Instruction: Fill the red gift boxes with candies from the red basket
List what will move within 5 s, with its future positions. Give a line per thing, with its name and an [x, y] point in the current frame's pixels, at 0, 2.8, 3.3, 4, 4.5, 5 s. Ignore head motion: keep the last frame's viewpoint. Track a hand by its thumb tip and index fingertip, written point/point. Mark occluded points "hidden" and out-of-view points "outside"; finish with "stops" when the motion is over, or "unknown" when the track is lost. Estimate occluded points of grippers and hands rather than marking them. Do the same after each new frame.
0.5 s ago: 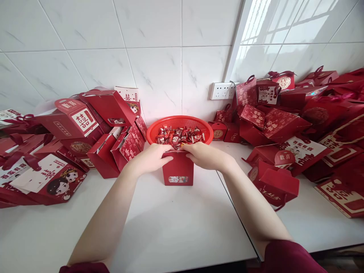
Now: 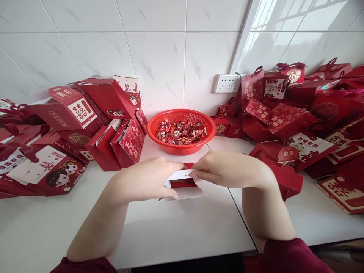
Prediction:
red gift box with cartoon picture: [184, 182] [189, 170] [184, 163] stops
left hand: [177, 195]/[180, 186] [187, 153]/[175, 166] [179, 157]/[174, 150] [180, 151]/[179, 150] [185, 150]/[188, 144] [185, 152]/[184, 151]
right hand: [194, 173]/[208, 184] [208, 157]/[197, 159] [191, 140]/[182, 140] [199, 149]/[201, 154] [200, 152]/[196, 153] [193, 148]/[204, 151]

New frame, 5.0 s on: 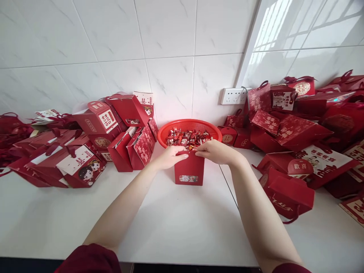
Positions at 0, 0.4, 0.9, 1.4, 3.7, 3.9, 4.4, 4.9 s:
red gift box with cartoon picture: [189, 168] [180, 184] [110, 109] [129, 115] [126, 113] stops
small red gift box with cord handles and gold emblem: [288, 195] [288, 195] [288, 195] [288, 195] [278, 191] [241, 185] [180, 185] [186, 182]
left hand: [190, 157]/[190, 156] [175, 171]/[178, 175] [106, 90]/[98, 84] [124, 98]/[127, 95] [199, 201]/[208, 186] [189, 178]/[196, 168] [167, 176]/[176, 165] [178, 188]/[179, 169]
right hand: [198, 153]/[208, 157] [192, 163]/[196, 170] [214, 148]/[211, 149] [234, 139]/[231, 140] [270, 174]/[266, 176] [245, 171]/[240, 178] [202, 195]/[193, 194] [198, 200]/[195, 193]

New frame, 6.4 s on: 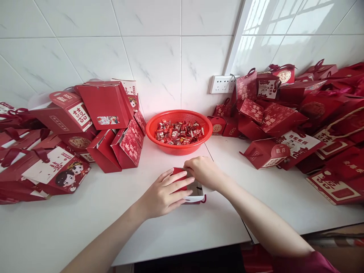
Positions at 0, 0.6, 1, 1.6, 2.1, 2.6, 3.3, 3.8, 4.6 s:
small red gift box with cord handles and gold emblem: [189, 187] [181, 182] [179, 177] [179, 178] [178, 178] [180, 172] [182, 173] [187, 174] [187, 174]
red and white candy packet: hidden hidden hidden hidden hidden hidden hidden [183, 131] [177, 147]
left hand: [184, 198]/[191, 193] [176, 197]/[175, 178] [176, 189]/[172, 162] [174, 186]/[174, 180] [170, 186]/[165, 156] [180, 191]/[171, 153] [176, 192]/[169, 155] [181, 134]/[179, 146] [177, 152]/[179, 153]
right hand: [187, 167]/[189, 174] [187, 167]/[184, 170] [185, 173]/[177, 163] [184, 170]/[180, 167] [186, 164]/[186, 171] [189, 153]/[184, 148] [188, 136]/[189, 134] [184, 131]/[175, 118] [183, 149]/[178, 148]

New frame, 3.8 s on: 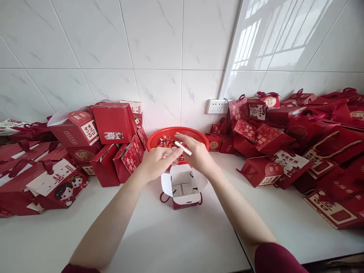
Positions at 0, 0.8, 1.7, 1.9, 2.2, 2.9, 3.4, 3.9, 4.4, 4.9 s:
red and white candy packet: [183, 148] [176, 163] [178, 162] [178, 161] [180, 164] [181, 192] stops
left hand: [180, 151]/[178, 162] [175, 168]/[178, 169] [174, 161]/[173, 167] [174, 161]/[172, 167] [177, 164]/[174, 170] [176, 162]/[167, 165] [175, 163]/[166, 165] [174, 164]/[167, 165] [175, 164]/[167, 165] [183, 160]/[183, 160]
right hand: [183, 149]/[175, 137] [181, 166]/[177, 165] [185, 160]/[180, 166] [185, 160]/[179, 165] [187, 162]/[181, 163] [195, 151]/[194, 156] [182, 149]/[183, 148] [186, 160]/[187, 160] [184, 148]/[185, 147] [188, 144]/[195, 149]

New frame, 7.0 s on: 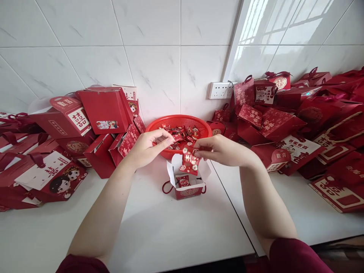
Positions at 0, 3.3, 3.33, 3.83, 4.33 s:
red candy packet with round motifs: [190, 161] [183, 182] stops
left hand: [174, 140]/[174, 144] [175, 151]/[166, 155] stops

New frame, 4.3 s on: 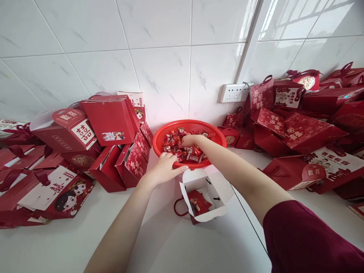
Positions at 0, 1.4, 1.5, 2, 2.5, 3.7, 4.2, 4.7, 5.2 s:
small red and gold candy: hidden [194, 161] [198, 167] [204, 185] [202, 177] [206, 196] [210, 198] [207, 194] [221, 224]
left hand: [188, 166]/[176, 169] [185, 159]/[187, 162] [195, 168]/[194, 169] [201, 175]/[199, 188] [203, 177]/[198, 182] [206, 189]/[188, 205] [209, 195]/[194, 210] [204, 191]/[189, 203] [196, 186]/[193, 186]
right hand: [182, 148]/[183, 145] [195, 173]/[204, 167] [197, 182]/[209, 174] [210, 217]/[210, 205] [211, 190]/[232, 204] [210, 208]/[201, 218] [209, 208]/[205, 218] [207, 201]/[203, 201] [225, 180]/[220, 174]

